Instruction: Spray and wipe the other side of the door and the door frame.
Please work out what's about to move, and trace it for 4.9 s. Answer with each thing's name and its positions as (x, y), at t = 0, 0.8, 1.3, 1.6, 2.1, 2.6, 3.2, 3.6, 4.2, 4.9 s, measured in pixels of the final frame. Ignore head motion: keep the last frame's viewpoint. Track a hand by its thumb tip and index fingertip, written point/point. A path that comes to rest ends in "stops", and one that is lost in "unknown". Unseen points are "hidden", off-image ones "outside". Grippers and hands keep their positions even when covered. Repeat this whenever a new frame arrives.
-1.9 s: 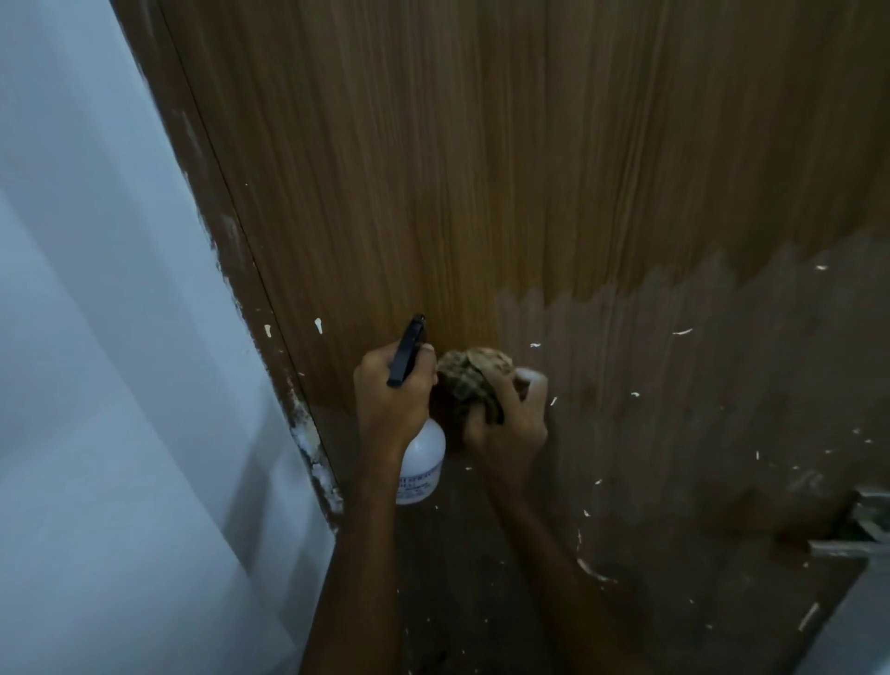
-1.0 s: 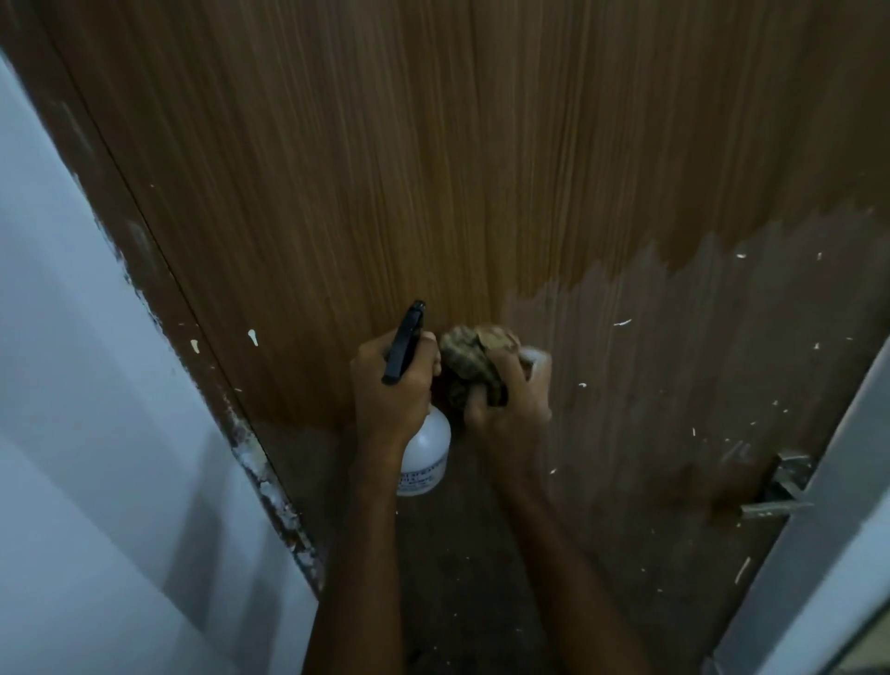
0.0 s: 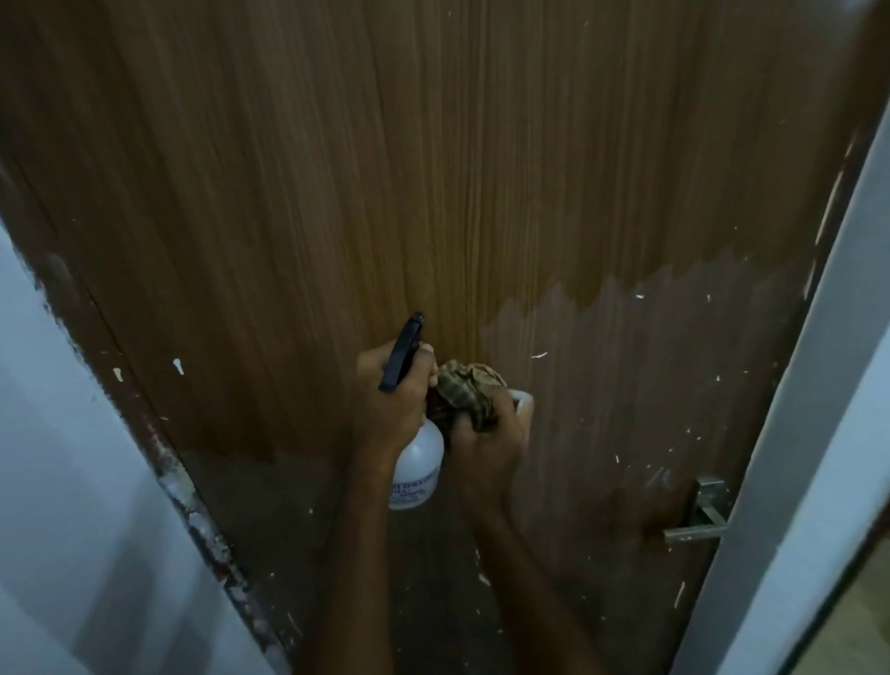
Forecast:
white spray bottle with black trigger: (412, 425) (467, 415) (496, 414) (513, 404) (555, 392) (590, 379) (630, 374) (646, 372) (681, 344) (727, 315)
crumpled checked cloth: (467, 394) (509, 314) (555, 327) (581, 283) (608, 280) (647, 268) (687, 333) (707, 299) (728, 318) (807, 210)
left hand: (421, 348)/(430, 373) (474, 337)/(477, 368) (504, 340)/(513, 368) (524, 332)/(528, 359) (564, 322)/(575, 347) (603, 307)/(614, 334) (650, 300)/(651, 333) (672, 299)/(658, 330) (702, 271)/(715, 298) (756, 237)/(768, 268)
right hand: (470, 414)/(474, 394) (518, 343)/(522, 315) (568, 352)/(574, 325) (596, 303)/(599, 272) (626, 305)/(624, 271) (665, 294)/(666, 259) (692, 350)/(707, 320) (721, 321)/(731, 291) (742, 333)/(748, 311) (816, 241)/(829, 197)

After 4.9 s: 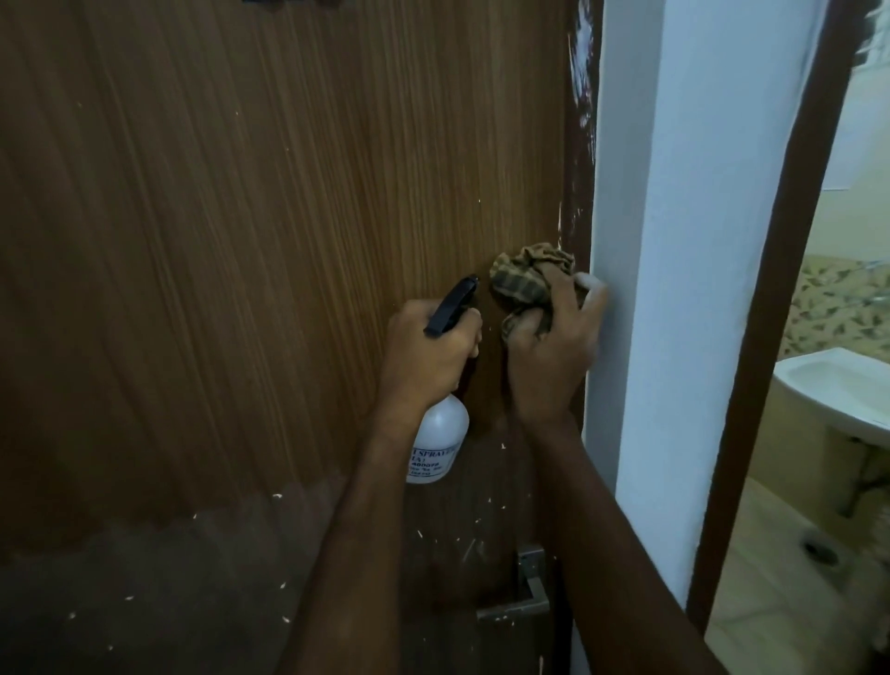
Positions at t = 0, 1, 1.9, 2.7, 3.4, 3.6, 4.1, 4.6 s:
white spray bottle with black trigger: (441, 395) (462, 443) (456, 550) (455, 545) (411, 549) (395, 554) (355, 567) (292, 595)
crumpled checked cloth: (531, 283) (535, 338) (536, 422) (524, 436) (469, 513) (442, 449) (418, 435) (373, 458)
left hand: (471, 313)/(474, 347) (482, 368)/(486, 400) (506, 498)/(494, 526) (476, 477)/(468, 509) (434, 480)/(426, 510) (414, 481)/(405, 515) (375, 491)/(362, 531) (318, 517)/(303, 555)
right hand: (544, 313)/(546, 270) (549, 372)/(550, 330) (552, 445)/(551, 409) (536, 460)/(538, 420) (458, 525)/(465, 496) (456, 468)/(470, 424) (441, 457)/(439, 421) (390, 487)/(388, 449)

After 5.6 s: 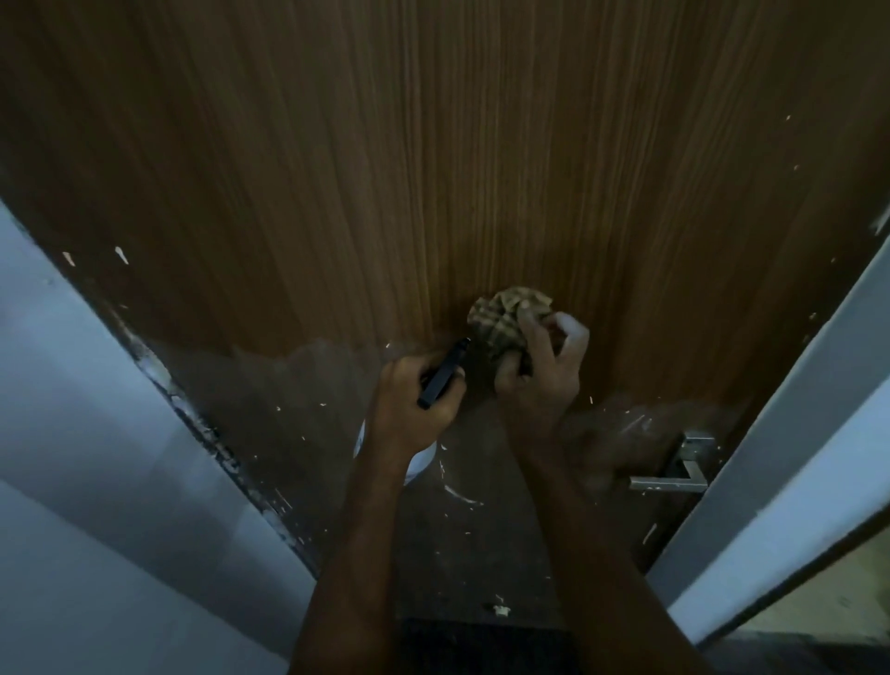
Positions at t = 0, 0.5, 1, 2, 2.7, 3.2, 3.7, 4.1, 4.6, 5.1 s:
white spray bottle with black trigger: (414, 423) (380, 426) (338, 430) (279, 449) (233, 448) (213, 450) (197, 455) (184, 458) (191, 471) (154, 468)
crumpled checked cloth: (509, 322) (453, 338) (424, 361) (371, 329) (337, 391) (308, 394) (278, 400) (260, 413) (222, 347) (182, 354)
left hand: (459, 367)/(438, 396) (426, 371)/(408, 399) (387, 374)/(381, 395) (336, 401)/(312, 427) (286, 397)/(271, 420) (264, 399)/(248, 420) (244, 403)/(236, 420) (204, 400)/(216, 414) (216, 418)/(202, 441) (164, 402)/(176, 416)
right hand: (519, 347)/(524, 309) (466, 356)/(465, 325) (434, 380)/(435, 349) (393, 352)/(388, 315) (348, 407)/(343, 382) (315, 409)/(311, 382) (284, 412)/(283, 389) (269, 424)/(259, 398) (242, 364)/(236, 335) (196, 373)/(195, 347)

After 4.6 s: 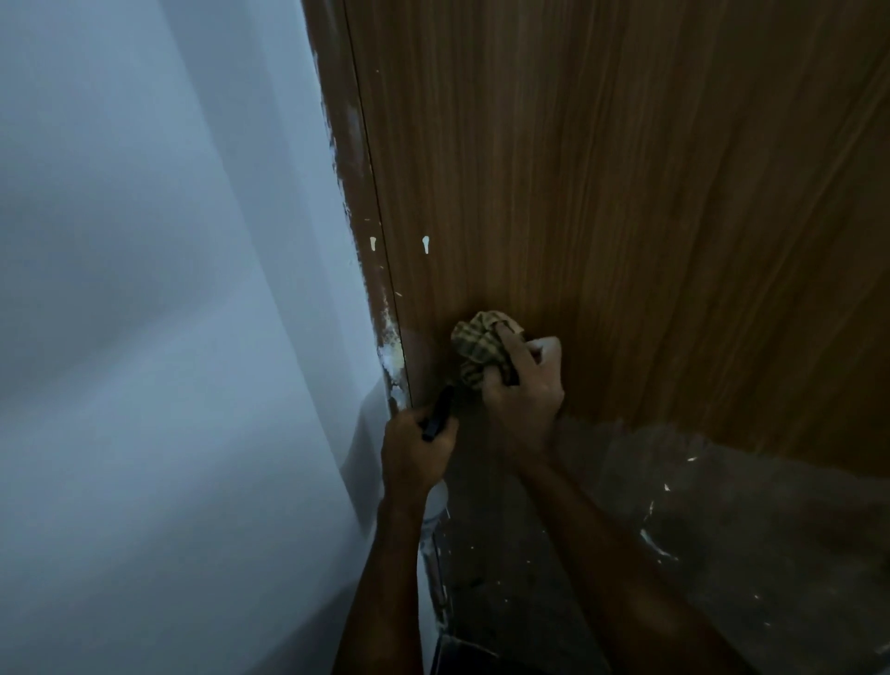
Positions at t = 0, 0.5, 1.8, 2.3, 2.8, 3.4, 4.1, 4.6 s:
white spray bottle with black trigger: (428, 466) (416, 458) (394, 471) (409, 504) (406, 504) (408, 503) (427, 480) (443, 454)
crumpled checked cloth: (485, 347) (437, 348) (404, 350) (426, 361) (418, 428) (440, 439) (470, 431) (485, 462)
left hand: (449, 417)/(444, 438) (429, 393)/(435, 409) (403, 409)/(409, 425) (430, 455)/(428, 461) (418, 449)/(424, 457) (419, 451)/(424, 466) (446, 423)/(447, 437) (468, 400)/(468, 419)
right hand: (500, 366)/(503, 336) (446, 369)/(451, 342) (409, 377)/(410, 341) (443, 375)/(438, 344) (427, 452)/(420, 424) (449, 454)/(445, 425) (476, 446)/(477, 427) (486, 472)/(489, 460)

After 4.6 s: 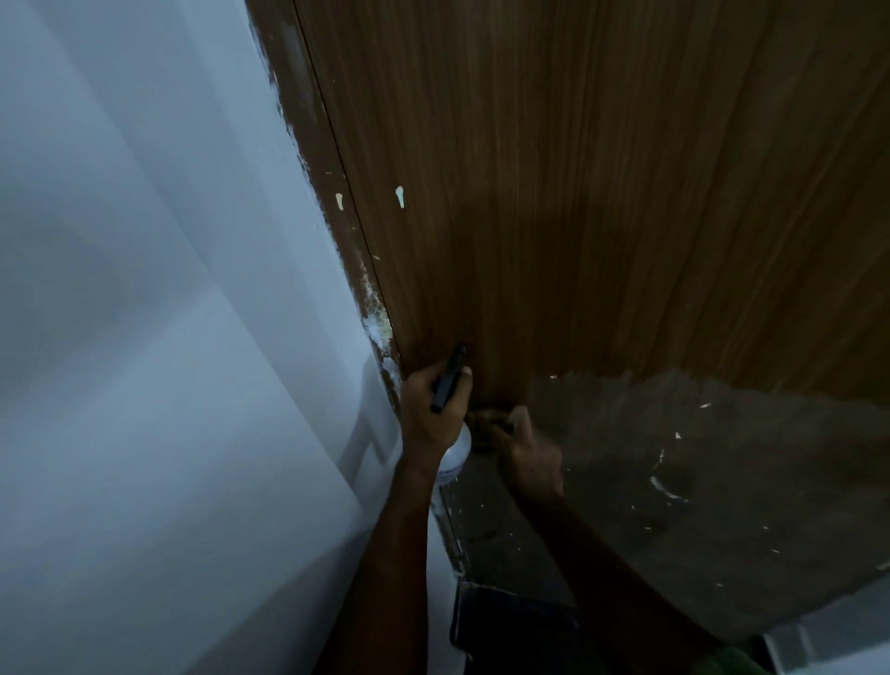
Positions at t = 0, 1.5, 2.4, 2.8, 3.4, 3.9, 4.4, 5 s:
white spray bottle with black trigger: (444, 425) (513, 440) (583, 441) (610, 450) (617, 477) (650, 462) (673, 461) (726, 460)
crumpled checked cloth: (488, 426) (565, 438) (624, 446) (653, 429) (746, 375) (702, 401) (743, 402) (760, 445)
left hand: (464, 366)/(466, 386) (539, 389)/(531, 413) (611, 386)/(602, 408) (635, 400)/(633, 419) (681, 457)/(671, 457) (689, 412)/(684, 422) (708, 408)/(696, 423) (764, 413)/(763, 434)
right hand: (490, 436)/(492, 423) (574, 452)/(569, 424) (634, 453)/(629, 429) (656, 442)/(649, 412) (781, 370)/(759, 350) (700, 419)/(708, 392) (752, 426)/(764, 394) (767, 464)/(760, 443)

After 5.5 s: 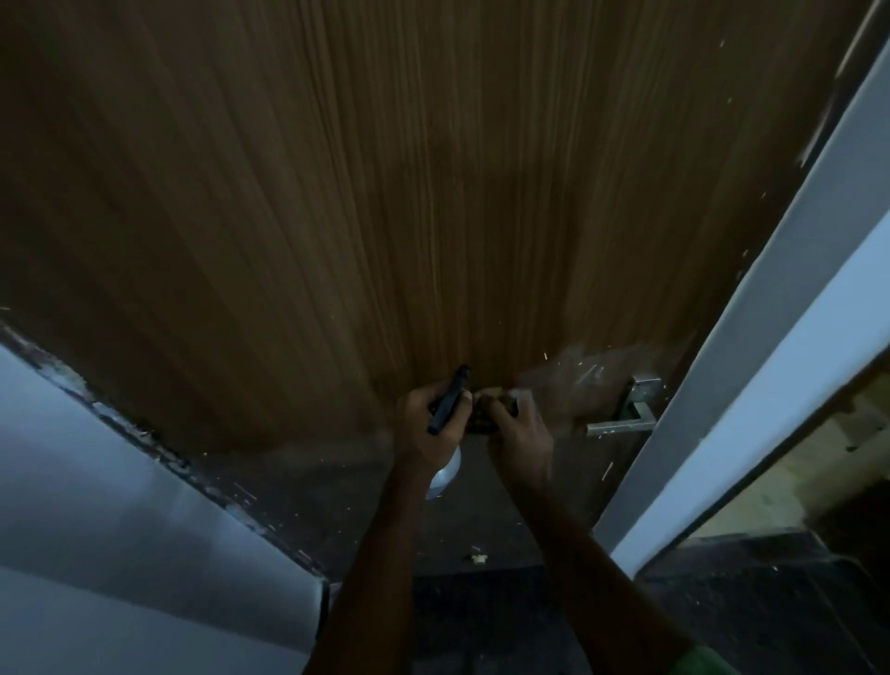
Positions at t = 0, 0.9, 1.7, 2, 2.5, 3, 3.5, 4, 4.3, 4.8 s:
white spray bottle with black trigger: (441, 440) (455, 421) (451, 427) (465, 427) (510, 431) (543, 420) (570, 418) (573, 479) (560, 494) (555, 485)
crumpled checked cloth: (489, 411) (504, 359) (543, 356) (582, 378) (577, 384) (609, 375) (669, 377) (695, 388) (658, 433) (652, 432)
left hand: (465, 389)/(465, 405) (475, 369)/(473, 386) (485, 376)/(478, 402) (514, 393)/(509, 406) (565, 405)/(560, 411) (586, 383)/(575, 401) (620, 384)/(605, 404) (622, 458)/(621, 461) (612, 471)/(593, 483) (588, 446)/(590, 467)
right hand: (490, 426)/(487, 403) (513, 375)/(515, 341) (546, 382)/(555, 343) (584, 389)/(599, 364) (568, 402)/(582, 373) (612, 393)/(618, 365) (675, 377)/(684, 353) (696, 408)/(715, 374) (658, 458)/(673, 420) (662, 446)/(665, 422)

